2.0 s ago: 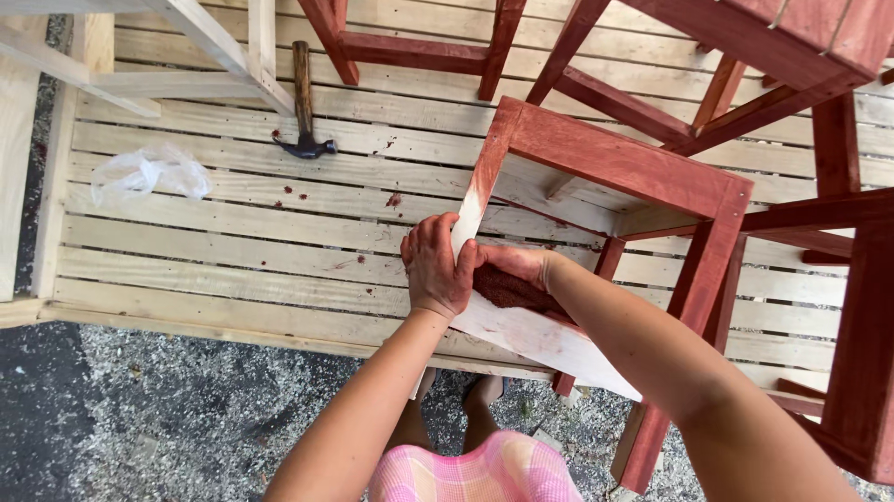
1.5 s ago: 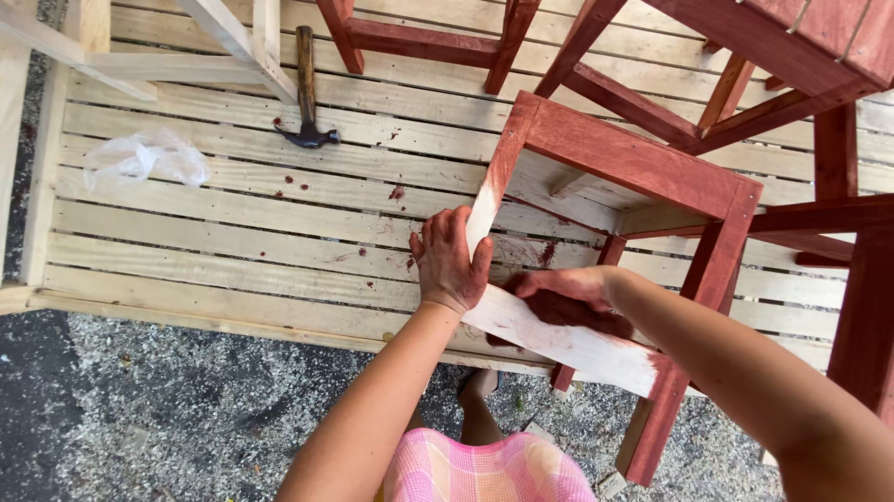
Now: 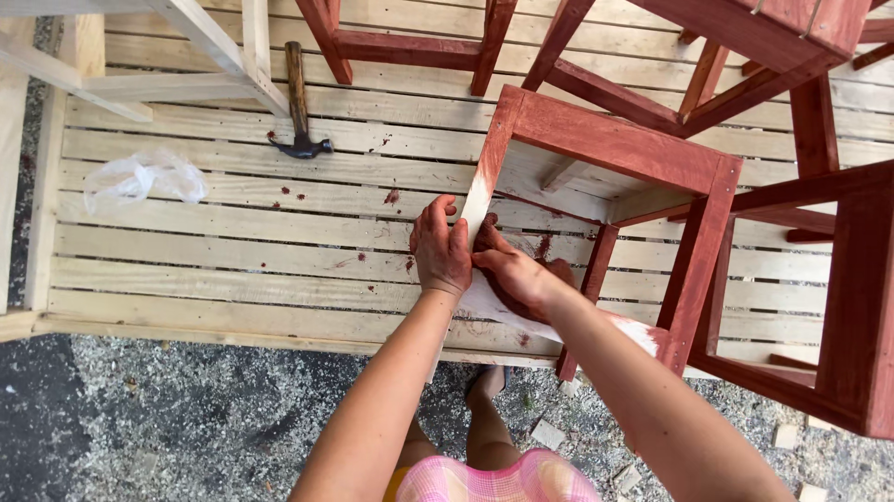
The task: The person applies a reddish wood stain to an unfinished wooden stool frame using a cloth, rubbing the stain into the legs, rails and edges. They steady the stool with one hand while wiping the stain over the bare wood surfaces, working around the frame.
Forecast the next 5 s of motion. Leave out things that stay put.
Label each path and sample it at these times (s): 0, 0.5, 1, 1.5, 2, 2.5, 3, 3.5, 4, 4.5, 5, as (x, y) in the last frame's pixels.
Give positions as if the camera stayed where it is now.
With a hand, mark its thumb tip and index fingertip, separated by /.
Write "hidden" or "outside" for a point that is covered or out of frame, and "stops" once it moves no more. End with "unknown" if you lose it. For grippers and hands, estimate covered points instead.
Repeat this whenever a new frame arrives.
reddish-brown staining cloth: (520, 290) (491, 250) (487, 212) (488, 225) (486, 216) (501, 209) (488, 215) (482, 265) (484, 272) (474, 263) (519, 261)
partly stained wooden stool: (594, 240) (593, 243) (591, 251) (585, 258) (586, 251) (583, 253) (583, 253) (579, 248) (579, 252) (580, 248) (590, 243)
left hand: (464, 220)/(454, 200) (469, 228)/(470, 206) (465, 229)/(467, 211) (465, 237)/(467, 217) (466, 240)/(460, 213) (464, 239)/(460, 213) (461, 239)/(459, 213) (451, 233)/(456, 208) (450, 235)/(454, 210) (456, 233)/(458, 207) (470, 217)/(475, 194)
right hand: (477, 258)/(472, 223) (514, 208)/(483, 199) (502, 203)/(511, 181) (463, 217)/(467, 218) (508, 155)/(486, 166) (541, 163)/(501, 162) (496, 188)/(475, 190) (474, 269)/(477, 274) (461, 282)/(465, 281) (473, 290)/(482, 284) (520, 270)/(512, 259)

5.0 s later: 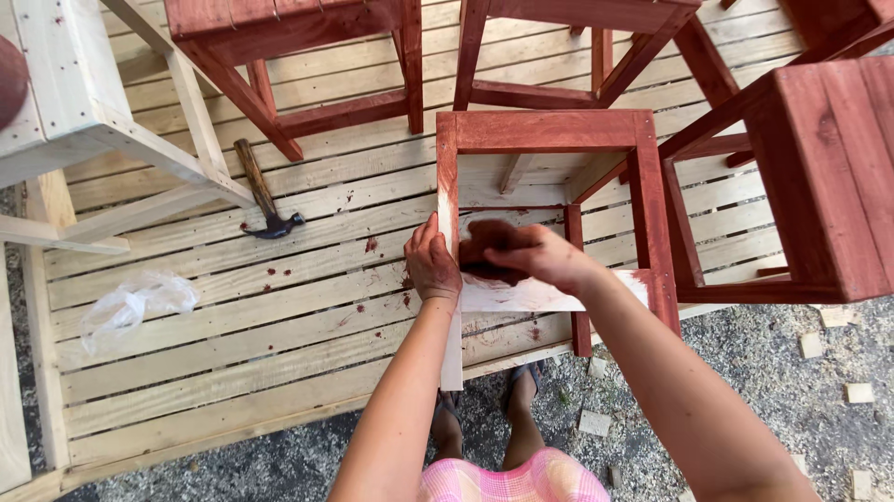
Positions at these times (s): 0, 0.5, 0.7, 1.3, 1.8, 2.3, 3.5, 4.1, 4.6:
reddish-brown staining cloth: (490, 251) (569, 207) (491, 199) (440, 237) (454, 234) (448, 191) (372, 261) (425, 192) (429, 116)
left hand: (436, 230)/(434, 210) (445, 169)/(467, 159) (430, 203)/(470, 188) (459, 241)/(435, 244) (457, 180)/(434, 176) (436, 172)/(430, 169) (363, 252)/(356, 229) (449, 208)/(438, 205) (445, 114)/(435, 119)
right hand: (493, 258)/(484, 252) (610, 194)/(577, 146) (506, 228)/(478, 170) (559, 234)/(564, 203) (541, 246)/(566, 214) (545, 256)/(571, 228) (519, 224)/(539, 199) (523, 251)/(547, 225) (528, 264)/(553, 237)

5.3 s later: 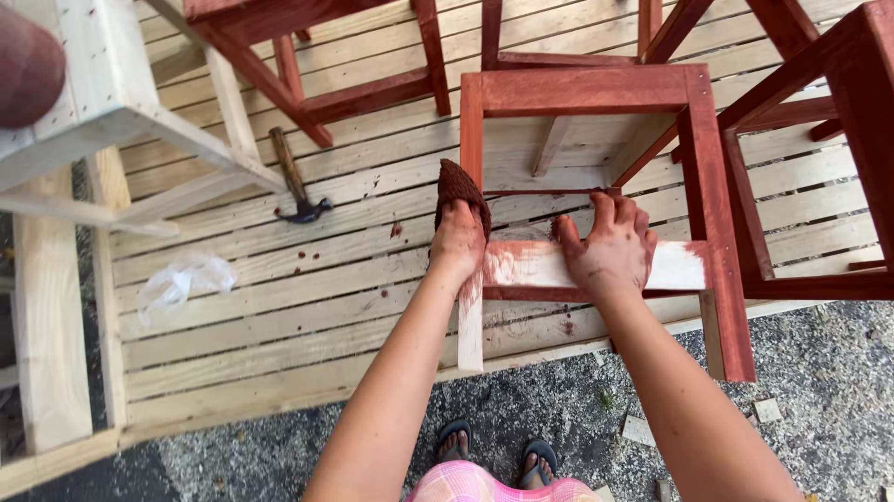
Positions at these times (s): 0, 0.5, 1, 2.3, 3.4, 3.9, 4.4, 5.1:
reddish-brown staining cloth: (460, 198) (445, 301) (453, 292) (472, 177) (455, 315) (493, 374) (645, 403) (654, 189)
left hand: (477, 206)/(464, 207) (460, 325)/(450, 311) (456, 291)/(451, 299) (467, 88)/(454, 97) (449, 309)/(452, 303) (498, 365)/(494, 342) (639, 372)/(642, 354) (454, 322)/(468, 317)
right hand: (562, 223)/(596, 195) (549, 197)/(579, 176) (547, 206)/(578, 185) (558, 246)/(587, 217) (549, 202)/(579, 169) (526, 387)/(530, 312) (676, 383)/(644, 352) (641, 197)/(674, 161)

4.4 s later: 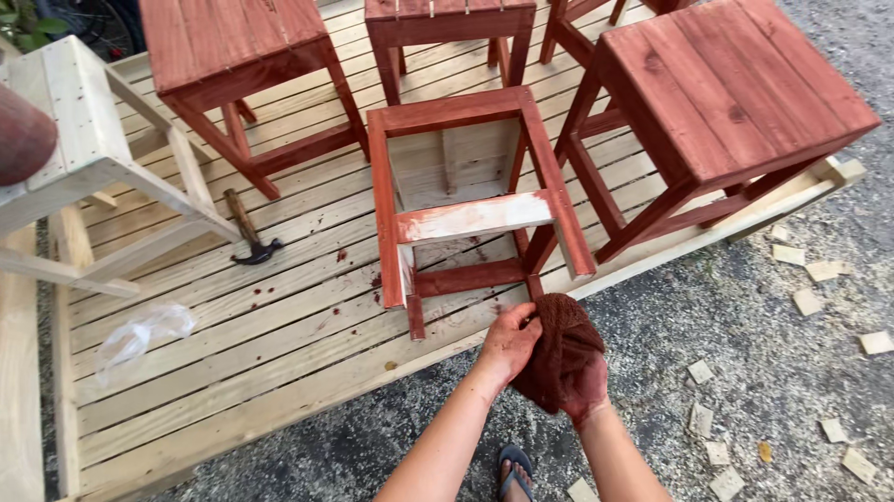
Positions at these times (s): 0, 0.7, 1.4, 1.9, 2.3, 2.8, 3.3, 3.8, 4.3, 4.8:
reddish-brown staining cloth: (559, 349) (511, 173) (447, 216) (464, 232) (455, 220) (592, 215) (454, 226) (485, 221) (584, 221) (522, 224)
left hand: (543, 319)/(545, 307) (400, 326)/(413, 324) (364, 302)/(397, 294) (371, 297)/(403, 286) (377, 298)/(403, 286) (375, 299)/(402, 288) (374, 301)/(403, 291) (383, 296)/(412, 287) (374, 304)/(404, 294) (370, 306)/(400, 301)
right hand: (579, 328)/(553, 312) (503, 179)/(520, 153) (417, 240)/(418, 214) (464, 259)/(460, 238) (400, 237)/(403, 204) (533, 204)/(558, 199) (426, 248)/(431, 215) (461, 219)/(469, 212) (570, 204)/(593, 197) (498, 230)/(509, 207)

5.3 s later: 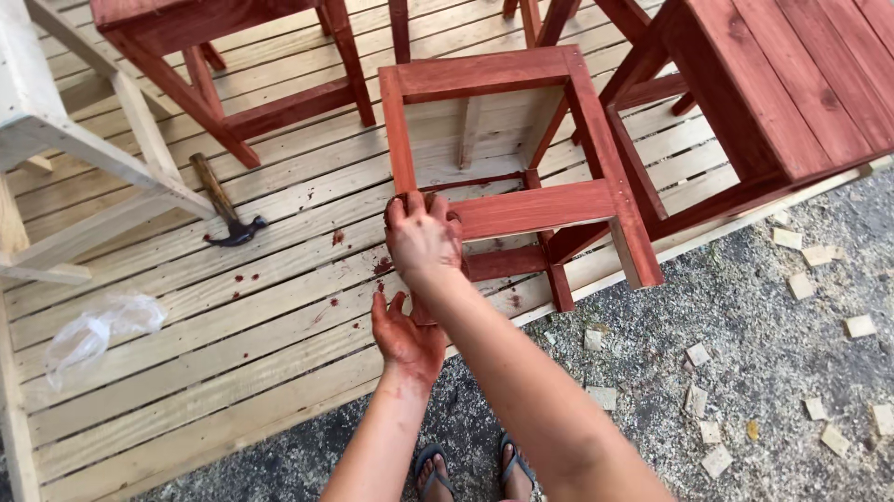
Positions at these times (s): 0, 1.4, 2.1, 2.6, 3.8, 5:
reddish-brown staining cloth: (419, 213) (442, 195) (466, 330) (637, 258) (553, 74) (670, 271)
left hand: (376, 292)/(405, 283) (375, 286)/(408, 272) (372, 295)/(411, 279) (331, 278)/(343, 267) (363, 304)/(362, 286) (372, 265)/(375, 254)
right hand: (406, 228)/(403, 198) (415, 185)/(417, 156) (441, 341)/(423, 306) (615, 243)/(631, 213) (535, 58)/(547, 42) (636, 246)/(633, 220)

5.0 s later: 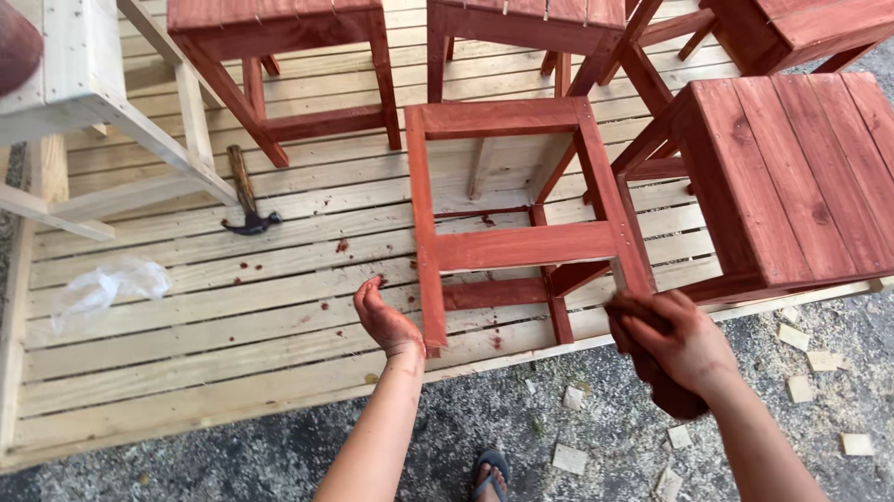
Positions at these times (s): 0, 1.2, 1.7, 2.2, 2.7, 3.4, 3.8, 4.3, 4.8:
reddish-brown staining cloth: (654, 356) (431, 189) (441, 281) (490, 389) (565, 288) (567, 296) (480, 313) (499, 310) (475, 323)
partly stained wooden stool: (514, 212) (523, 236) (515, 225) (516, 224) (511, 222) (510, 222) (510, 223) (510, 227) (506, 232)
left hand: (370, 286)/(376, 276) (321, 260)/(326, 253) (365, 261)/(367, 256) (399, 277)/(399, 273) (415, 292)/(402, 281) (420, 295)/(402, 280) (419, 292)/(398, 279) (422, 296)/(401, 283) (412, 300)/(391, 289)
right hand: (625, 323)/(628, 296) (416, 209)/(428, 173) (419, 308)/(429, 267) (479, 381)/(489, 344) (573, 271)/(616, 271) (572, 284)/(604, 273) (486, 306)/(505, 286) (506, 295)/(527, 284) (456, 325)/(464, 304)

